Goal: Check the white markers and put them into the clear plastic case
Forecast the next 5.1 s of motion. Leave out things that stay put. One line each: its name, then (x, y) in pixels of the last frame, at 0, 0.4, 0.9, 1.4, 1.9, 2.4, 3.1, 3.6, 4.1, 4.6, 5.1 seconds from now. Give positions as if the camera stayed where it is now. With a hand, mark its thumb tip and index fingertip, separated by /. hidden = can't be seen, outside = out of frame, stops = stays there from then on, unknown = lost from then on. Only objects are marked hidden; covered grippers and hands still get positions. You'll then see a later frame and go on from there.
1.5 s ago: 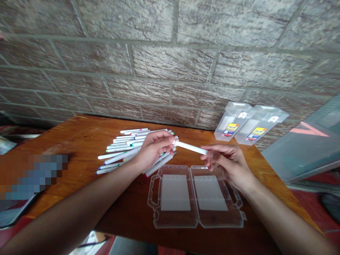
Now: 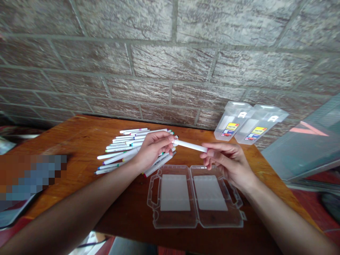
left hand: (175, 138)/(176, 140) (178, 141)/(180, 143) (175, 141)/(183, 138) (176, 143)/(186, 139) (176, 142)/(185, 139) (179, 143)/(183, 140) (183, 148)/(181, 145) (184, 148)/(181, 147) (178, 145)/(183, 142) stops
right hand: (209, 154)/(205, 145) (206, 148)/(203, 143) (209, 142)/(207, 143) (210, 143)/(208, 144) (210, 144)/(207, 144) (210, 144)/(208, 145) (206, 147)/(204, 148) (206, 147)/(204, 148) (208, 144)/(207, 145) stops

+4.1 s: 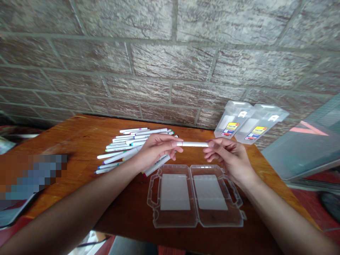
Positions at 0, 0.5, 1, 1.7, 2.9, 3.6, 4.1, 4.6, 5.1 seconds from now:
white marker with pink end: (192, 145) (193, 144) (193, 143) (193, 146) (192, 147) (193, 153) (195, 161) (196, 160) (196, 157)
left hand: (178, 144)/(183, 141) (176, 143)/(184, 140) (178, 143)/(182, 141) (182, 147)/(182, 146) (183, 148)/(181, 147) (186, 153)/(185, 154) (189, 163)/(191, 163) (188, 161)/(192, 162) (186, 155)/(190, 155)
right hand: (209, 144)/(207, 145) (210, 143)/(208, 144) (210, 143)/(208, 144) (206, 147)/(204, 148) (205, 147)/(203, 149) (197, 157)/(197, 157) (191, 163)/(195, 168) (191, 162)/(196, 168) (194, 159)/(194, 161)

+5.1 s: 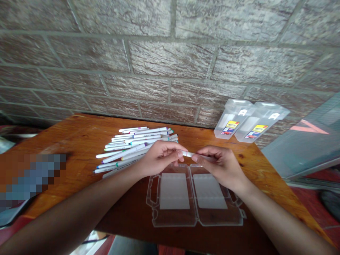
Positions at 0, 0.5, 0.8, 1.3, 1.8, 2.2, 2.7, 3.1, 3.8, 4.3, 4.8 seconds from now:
white marker with pink end: (195, 156) (195, 151) (194, 148) (192, 144) stops
left hand: (185, 154)/(189, 154) (182, 148)/(186, 149) (178, 142)/(183, 144) (174, 138)/(179, 140) (175, 137)/(179, 139) (174, 137)/(179, 139) (174, 137)/(179, 139) (175, 138)/(180, 138) (174, 140)/(181, 136) (177, 147)/(182, 137) (175, 141)/(179, 142)
right hand: (193, 158)/(194, 160) (196, 155)/(195, 153) (199, 152)/(197, 148) (207, 148)/(203, 143) (211, 150)/(205, 143) (212, 149)/(205, 143) (213, 149)/(205, 142) (213, 142)/(207, 141) (213, 139)/(211, 141) stops

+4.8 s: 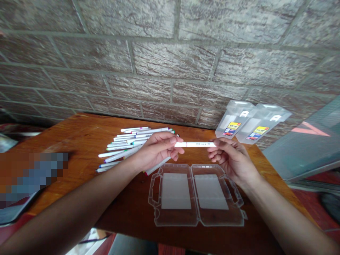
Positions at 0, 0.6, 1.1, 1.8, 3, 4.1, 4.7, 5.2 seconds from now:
white marker with pink end: (195, 145) (196, 143) (195, 144) (196, 144) (196, 143) (196, 145) (195, 160) (196, 161)
left hand: (177, 141)/(181, 142) (179, 148)/(184, 139) (179, 142)/(181, 141) (178, 144)/(182, 141) (178, 141)/(183, 139) (183, 147)/(180, 143) (189, 158)/(185, 157) (190, 163)/(190, 163)
right hand: (214, 143)/(212, 143) (215, 142)/(212, 142) (216, 142)/(213, 142) (216, 141)/(214, 142) (217, 141)/(215, 143) (213, 144)/(211, 146) (195, 162)/(193, 162) (191, 164)/(196, 168)

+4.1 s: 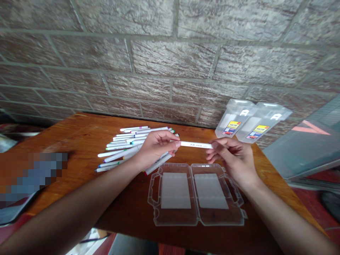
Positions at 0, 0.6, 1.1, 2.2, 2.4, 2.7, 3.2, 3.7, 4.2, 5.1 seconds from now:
white marker with pink end: (195, 145) (194, 159) (196, 160) (195, 156) (194, 154) (193, 152) (191, 147) stops
left hand: (182, 146)/(180, 142) (188, 157)/(185, 157) (189, 162)/(189, 162) (186, 152)/(186, 151) (185, 149)/(184, 148) (181, 144)/(181, 143) (175, 137)/(176, 137) stops
right hand: (213, 144)/(210, 146) (195, 161)/(193, 161) (191, 163)/(195, 168) (194, 159)/(191, 159) (195, 158)/(192, 157) (196, 156)/(193, 155) (201, 153)/(196, 149) (206, 155)/(199, 147) (209, 157)/(200, 147) (212, 157)/(201, 147)

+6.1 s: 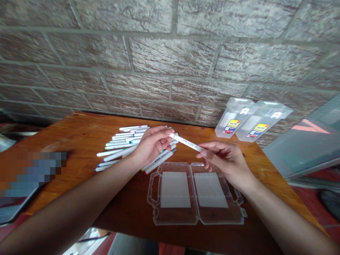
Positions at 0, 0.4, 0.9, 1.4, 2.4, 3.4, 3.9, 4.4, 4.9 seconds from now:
white marker with pink end: (188, 143) (186, 142) (184, 144) (186, 151) (198, 166) (198, 173) stops
left hand: (173, 132)/(174, 132) (174, 134)/(176, 132) (181, 139)/(185, 137) (185, 142)/(188, 140) (198, 169)/(199, 163) (196, 167)/(198, 165) stops
right hand: (201, 153)/(198, 147) (201, 150)/(196, 150) (192, 165)/(189, 160) (194, 158)/(191, 161) (196, 170)/(195, 162) (197, 178)/(194, 168) stops

